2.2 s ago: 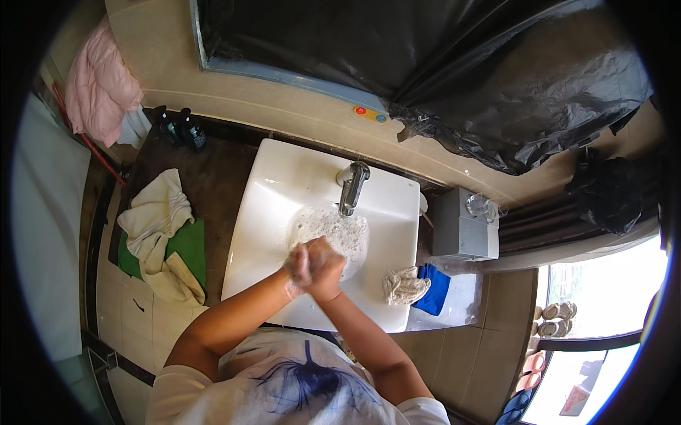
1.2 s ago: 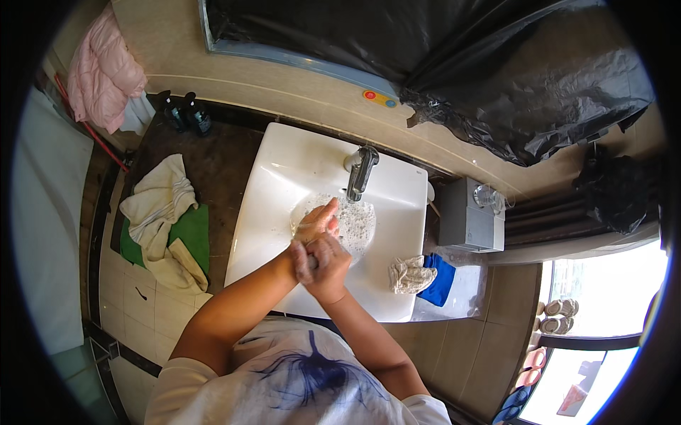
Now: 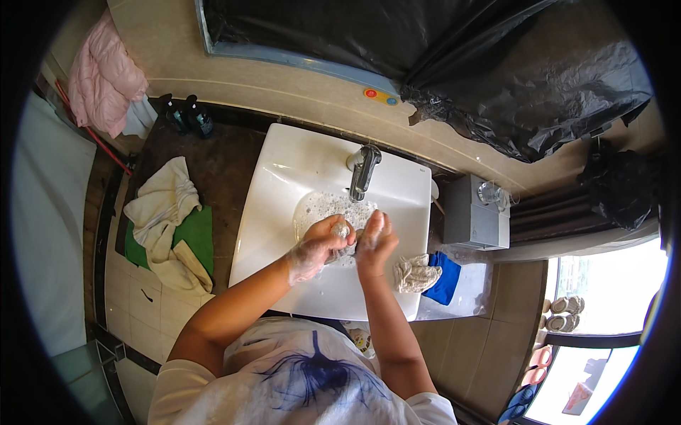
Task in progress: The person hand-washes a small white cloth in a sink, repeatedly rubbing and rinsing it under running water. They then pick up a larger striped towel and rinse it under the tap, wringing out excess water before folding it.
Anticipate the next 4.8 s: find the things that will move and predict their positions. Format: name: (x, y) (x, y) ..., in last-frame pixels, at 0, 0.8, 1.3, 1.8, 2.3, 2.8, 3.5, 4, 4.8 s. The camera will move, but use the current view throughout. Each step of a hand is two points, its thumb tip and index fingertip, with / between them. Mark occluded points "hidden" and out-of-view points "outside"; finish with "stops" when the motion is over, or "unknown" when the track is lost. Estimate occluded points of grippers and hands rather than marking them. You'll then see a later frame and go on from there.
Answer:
small blue-gray cloth: (344, 243) (329, 229) (328, 231) (326, 261) (322, 253) (339, 234) (332, 232) (346, 238) (335, 233)
left hand: (342, 235)/(340, 235) (296, 205)/(333, 211) (308, 208)/(327, 209) (322, 214)/(338, 224) (318, 212)/(333, 213) (325, 210)/(338, 222) (317, 208)/(331, 214) (315, 209)/(325, 220) (311, 208)/(333, 207)
right hand: (374, 213)/(371, 228) (356, 239)/(365, 227) (333, 224)/(340, 220) (321, 216)/(324, 227) (325, 218)/(331, 231) (319, 221)/(324, 233) (334, 211)/(340, 218) (319, 219)/(328, 225) (377, 218)/(374, 213)

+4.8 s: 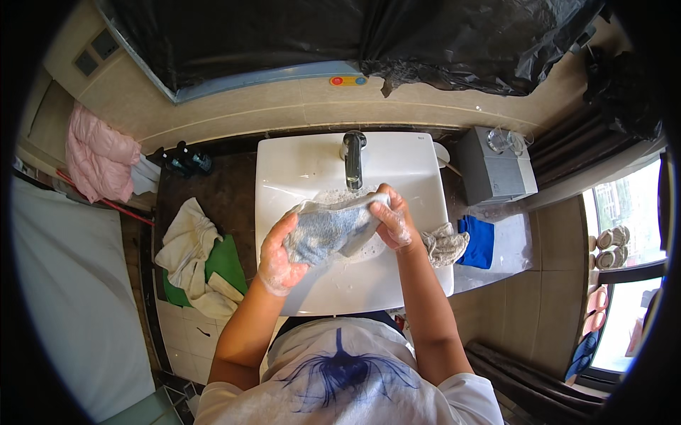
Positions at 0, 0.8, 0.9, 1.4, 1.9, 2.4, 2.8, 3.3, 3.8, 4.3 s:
small blue-gray cloth: (330, 229) (328, 240) (334, 250) (345, 231) (328, 239) (321, 225) (342, 248) (324, 242) (350, 237) (330, 247)
left hand: (296, 212)/(319, 205) (320, 213)/(339, 211) (326, 212)/(344, 211) (301, 213)/(329, 213) (307, 215)/(335, 211) (292, 207)/(306, 203) (312, 211)/(323, 216) (321, 212)/(332, 218) (315, 210)/(332, 217) (320, 216)/(335, 217)
right hand: (370, 203)/(368, 199) (321, 210)/(331, 216) (328, 203)/(337, 209) (309, 215)/(321, 224) (308, 212)/(322, 222) (341, 222)/(340, 213) (300, 241)/(307, 226) (316, 224)/(325, 220) (310, 222)/(320, 228) (327, 210)/(335, 222)

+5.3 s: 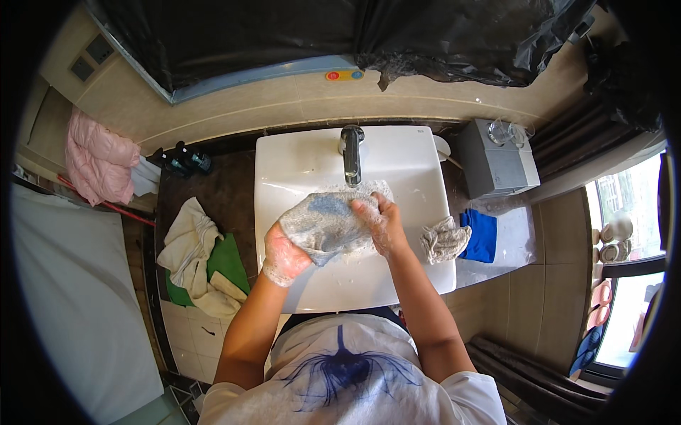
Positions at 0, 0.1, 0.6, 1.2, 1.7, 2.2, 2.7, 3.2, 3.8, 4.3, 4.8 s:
small blue-gray cloth: (328, 223) (332, 224) (336, 233) (324, 222) (332, 231) (337, 240) (339, 232) (334, 239) (349, 235) (346, 232) (343, 228)
left hand: (294, 207)/(323, 196) (295, 206)/(325, 201) (331, 210)/(350, 207) (293, 200)/(310, 201) (319, 206)/(342, 206) (329, 205)/(351, 211) (310, 209)/(337, 210) (312, 209)/(330, 208) (308, 211)/(332, 210) (321, 210)/(338, 204) (327, 215)/(343, 198)
right hand: (353, 204)/(353, 197) (345, 203)/(350, 197) (328, 207)/(333, 217) (337, 224)/(349, 221) (321, 210)/(329, 213) (332, 201)/(340, 202) (362, 220)/(356, 227) (344, 209)/(354, 207) (304, 230)/(311, 234) (306, 230)/(318, 239) (355, 208)/(343, 211)

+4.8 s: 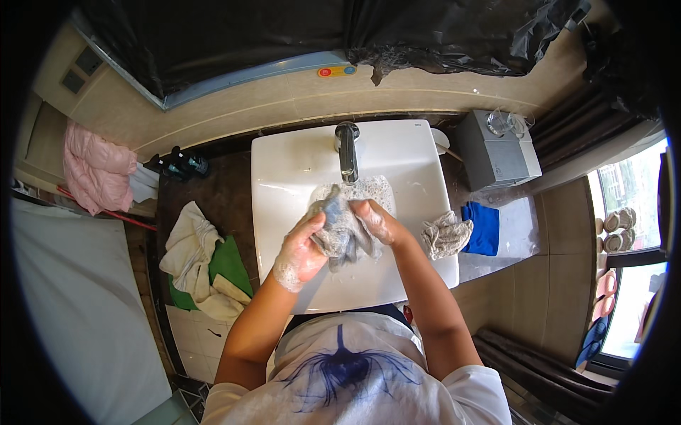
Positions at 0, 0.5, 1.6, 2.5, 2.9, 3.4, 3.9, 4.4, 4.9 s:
small blue-gray cloth: (340, 227) (337, 237) (335, 238) (344, 223) (339, 234) (328, 226) (342, 245) stops
left hand: (322, 215)/(339, 196) (312, 205)/(325, 202) (323, 207)/(344, 208) (313, 214)/(334, 209) (340, 229)/(344, 229) (302, 221)/(305, 203) (327, 207)/(342, 204) (329, 210)/(346, 210) (320, 202)/(343, 199)
right hand: (352, 207)/(340, 210) (305, 233)/(315, 220) (333, 205)/(342, 211) (308, 225)/(317, 230) (330, 215)/(342, 207) (372, 202)/(365, 189) (330, 197)/(337, 203) (347, 191)/(355, 190) (326, 199)/(336, 208)

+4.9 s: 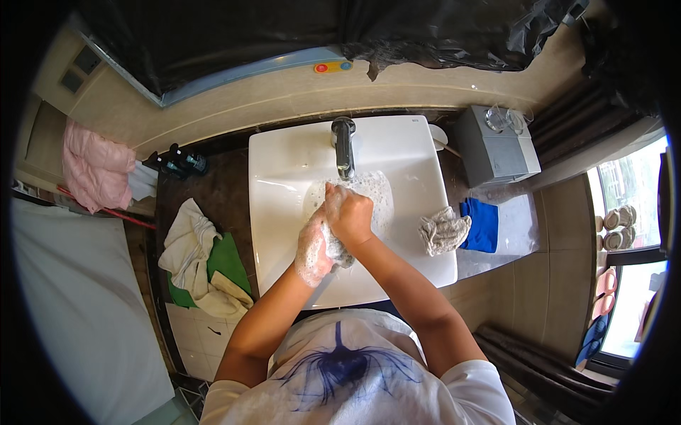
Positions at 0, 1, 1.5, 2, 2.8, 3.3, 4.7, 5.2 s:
small blue-gray cloth: (337, 243) (343, 231) (344, 228) (329, 218) (338, 226) (346, 220) (340, 229) (333, 237)
left hand: (316, 197)/(339, 194) (310, 207)/(322, 204) (298, 216)/(326, 205) (300, 203)/(310, 200) (292, 207)/(321, 203) (296, 213)/(328, 200) (295, 209)/(317, 213) (317, 214)/(321, 215)
right hand: (321, 194)/(331, 203) (311, 216)/(316, 212) (297, 223)/(311, 231) (334, 208)/(340, 208) (289, 193)/(304, 197) (297, 223)/(310, 229) (304, 218)/(314, 223) (341, 179)/(353, 193)

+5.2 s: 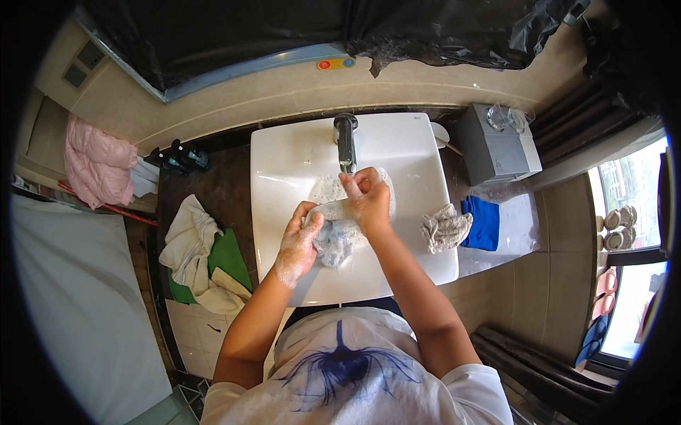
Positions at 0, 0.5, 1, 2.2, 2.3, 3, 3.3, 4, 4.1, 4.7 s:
left hand: (320, 210)/(324, 211) (304, 201)/(332, 194) (336, 217)/(348, 211) (301, 213)/(324, 204) (306, 210)/(327, 205) (308, 204)/(324, 209) (333, 210)/(340, 217) (300, 200)/(320, 197) (306, 202)/(320, 204) (301, 212)/(325, 206)
right hand: (344, 175)/(356, 190) (313, 194)/(323, 209) (329, 170)/(338, 188) (310, 207)/(318, 214) (314, 203)/(321, 211) (309, 216)/(317, 217) (332, 188)/(339, 196) (340, 196)/(342, 186) (310, 218)/(315, 209) (306, 217)/(315, 226)

